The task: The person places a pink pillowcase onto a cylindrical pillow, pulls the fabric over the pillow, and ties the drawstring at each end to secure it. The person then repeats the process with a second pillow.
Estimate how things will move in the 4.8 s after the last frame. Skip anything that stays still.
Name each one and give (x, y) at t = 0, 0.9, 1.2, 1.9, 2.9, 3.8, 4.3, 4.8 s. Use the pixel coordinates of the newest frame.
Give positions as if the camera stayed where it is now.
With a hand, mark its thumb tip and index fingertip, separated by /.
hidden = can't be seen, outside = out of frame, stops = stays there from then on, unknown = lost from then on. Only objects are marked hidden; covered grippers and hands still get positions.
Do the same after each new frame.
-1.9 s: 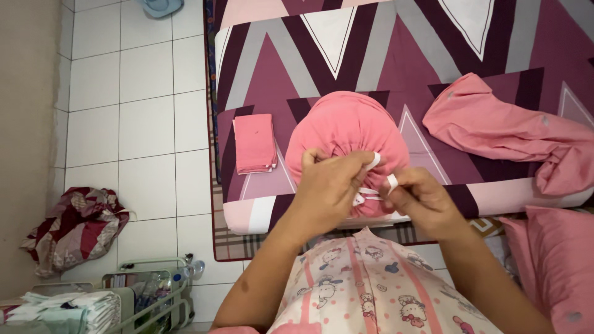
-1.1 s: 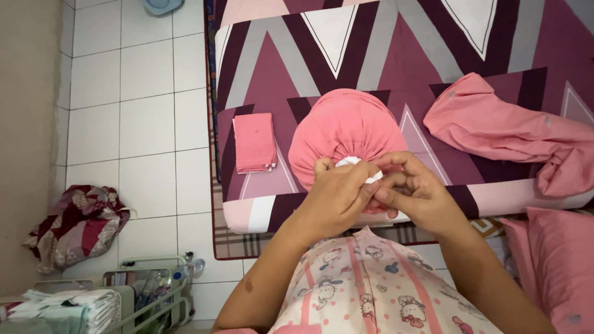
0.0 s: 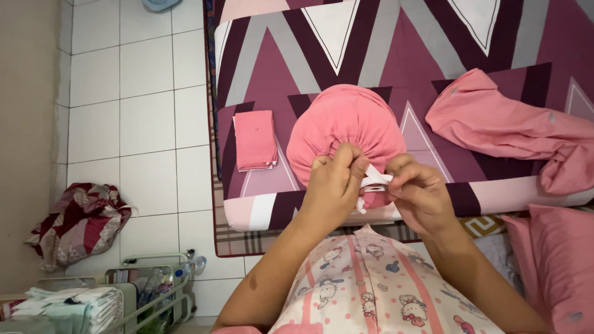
pink drawstring pillowcase: (345, 126) (348, 126) (345, 125) (349, 127) (356, 113) (356, 129) (367, 142) (383, 138)
white cylindrical bolster pillow: (369, 215) (367, 214) (366, 214) (368, 215) (356, 195) (357, 164) (372, 183) (391, 174)
left hand: (366, 161)/(364, 164) (370, 173)/(367, 168) (361, 161)/(357, 161) (360, 197)/(359, 177) (300, 161)/(305, 164) (320, 171)/(316, 176) (343, 216)/(335, 215) (357, 215)/(341, 205)
right hand: (395, 191)/(397, 183) (385, 179)/(383, 175) (385, 178)/(380, 172) (374, 184)/(376, 187) (413, 178)/(407, 171) (440, 193)/(446, 207) (485, 219)/(469, 202) (444, 207)/(441, 201)

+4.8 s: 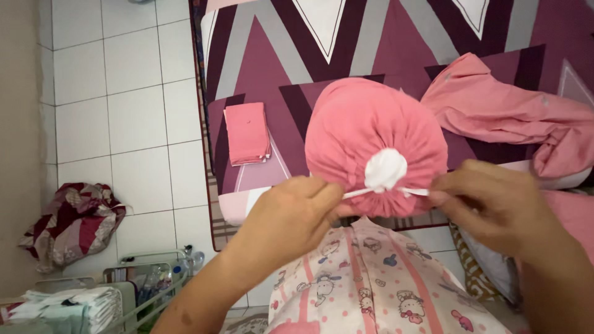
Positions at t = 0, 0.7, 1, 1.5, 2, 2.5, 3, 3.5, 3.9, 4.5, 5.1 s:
pink drawstring pillowcase: (374, 133) (351, 129) (360, 121) (356, 126) (349, 128) (356, 123) (357, 123) (357, 124) (353, 127) stops
white cylindrical bolster pillow: (384, 169) (360, 157) (367, 147) (363, 159) (358, 157) (365, 150) (367, 150) (363, 153) (359, 155) stops
left hand: (350, 211)/(334, 202) (364, 200)/(384, 188) (369, 182)/(380, 174) (334, 182)/(337, 173) (361, 196)/(369, 190) (368, 184)/(371, 179) (372, 194)/(379, 184) (386, 204)/(381, 182) (365, 184)/(363, 181) (353, 176)/(358, 168) (356, 168)/(351, 167)
right hand: (439, 199)/(436, 193) (394, 210)/(394, 196) (402, 199)/(407, 187) (394, 213)/(392, 209) (395, 198)/(395, 196) (405, 197)/(395, 192) (397, 202)/(398, 194) (393, 193)/(392, 191) (383, 179)/(382, 152) (378, 178)/(374, 171) (368, 178)/(370, 167)

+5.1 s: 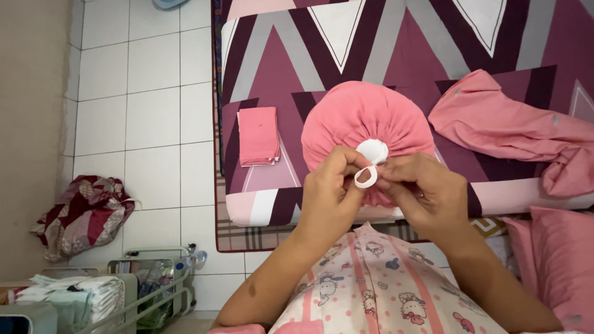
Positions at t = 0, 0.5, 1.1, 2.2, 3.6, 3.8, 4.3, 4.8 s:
pink drawstring pillowcase: (368, 124) (374, 123) (372, 121) (368, 125) (325, 101) (315, 107) (305, 151) (338, 180)
white cylindrical bolster pillow: (372, 151) (381, 149) (374, 149) (373, 158) (340, 196) (341, 195) (451, 141) (438, 148)
left hand: (371, 168)/(365, 167) (378, 182)/(370, 155) (374, 181)/(374, 173) (382, 186)/(375, 184) (255, 108)/(254, 80) (246, 126)/(239, 101) (232, 179)/(185, 149) (290, 184)/(261, 173)
right hand: (382, 179)/(385, 168) (396, 175)/(395, 165) (392, 171)/(391, 163) (390, 175)/(386, 178) (368, 158)/(355, 164) (360, 154)/(352, 153) (409, 123)/(404, 127) (372, 187)/(379, 180)

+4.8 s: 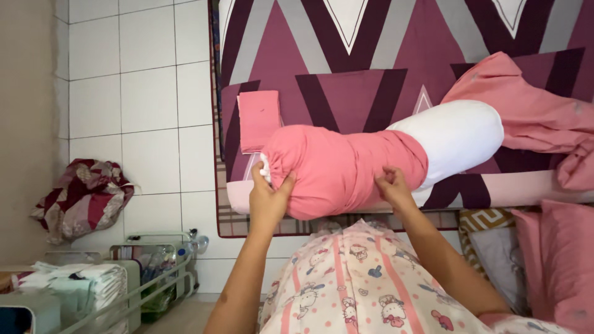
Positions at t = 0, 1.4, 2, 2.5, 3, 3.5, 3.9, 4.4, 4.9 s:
pink drawstring pillowcase: (342, 170) (348, 170) (345, 170) (364, 166) (412, 197) (343, 141) (345, 141) (359, 122) (359, 131)
white cylindrical bolster pillow: (447, 137) (455, 137) (454, 137) (464, 133) (475, 109) (470, 105) (469, 108) stops
left hand: (292, 176)/(262, 164) (302, 177)/(272, 158) (304, 179)/(273, 158) (336, 188)/(313, 151) (358, 252)/(358, 241) (256, 139)/(264, 130) (259, 144)/(263, 133) (320, 168)/(292, 127) (312, 162)/(313, 154)
right hand: (376, 176)/(383, 169) (381, 177)/(380, 180) (382, 176)/(380, 179) (402, 150)/(401, 164) (508, 125)/(510, 136) (422, 155)/(421, 159) (409, 163)/(415, 164) (430, 159)/(430, 162) (405, 162)/(410, 165)

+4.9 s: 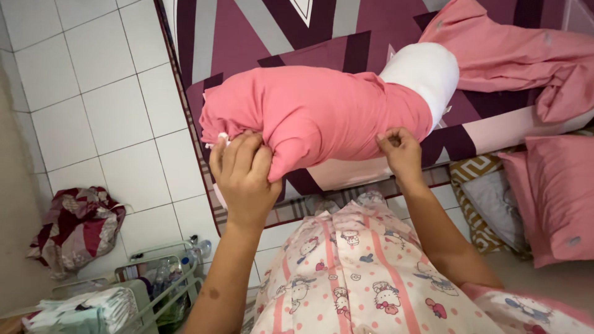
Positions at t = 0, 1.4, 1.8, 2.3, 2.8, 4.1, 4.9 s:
pink drawstring pillowcase: (320, 114) (297, 165) (306, 149) (332, 160) (315, 170) (312, 152) (257, 86)
white cylindrical bolster pillow: (425, 74) (423, 107) (430, 98) (456, 69) (434, 79) (470, 65) (496, 71)
left hand: (271, 159)/(268, 151) (206, 173)/(207, 167) (206, 155)/(222, 144) (225, 172)/(248, 165) (254, 205)/(255, 189) (337, 86)/(339, 82) (335, 20)/(346, 6)
right hand: (378, 135)/(383, 137) (386, 166)/(387, 166) (372, 154)/(373, 154) (465, 94)/(461, 111) (405, 111)/(412, 107) (370, 180)/(364, 167) (422, 79)/(419, 49)

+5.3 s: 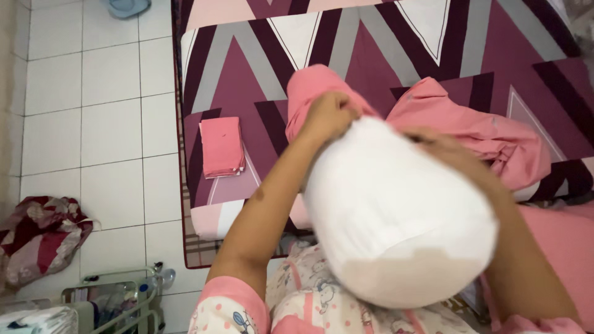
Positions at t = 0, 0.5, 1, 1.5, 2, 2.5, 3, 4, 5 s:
pink drawstring pillowcase: (314, 91) (325, 108) (327, 117) (328, 117) (325, 118) (325, 117) (327, 122) (326, 107) (325, 112)
white cylindrical bolster pillow: (394, 209) (374, 228) (385, 229) (383, 231) (383, 235) (383, 237) (384, 244) (374, 227) (373, 235)
left hand: (357, 112)/(354, 115) (329, 137)/(331, 131) (319, 155)/(326, 140) (315, 156)/(318, 140) (316, 157)/(324, 144) (327, 171)/(336, 150) (327, 159)/(325, 155) (324, 126)/(322, 127) (324, 142)/(320, 140)
right hand: (400, 150)/(395, 131) (360, 151)/(372, 158) (361, 137)/(360, 130) (353, 149)/(346, 140) (351, 145)/(349, 145) (356, 143)/(356, 144) (351, 165)/(353, 168) (354, 121)/(354, 122) (344, 140)/(344, 138)

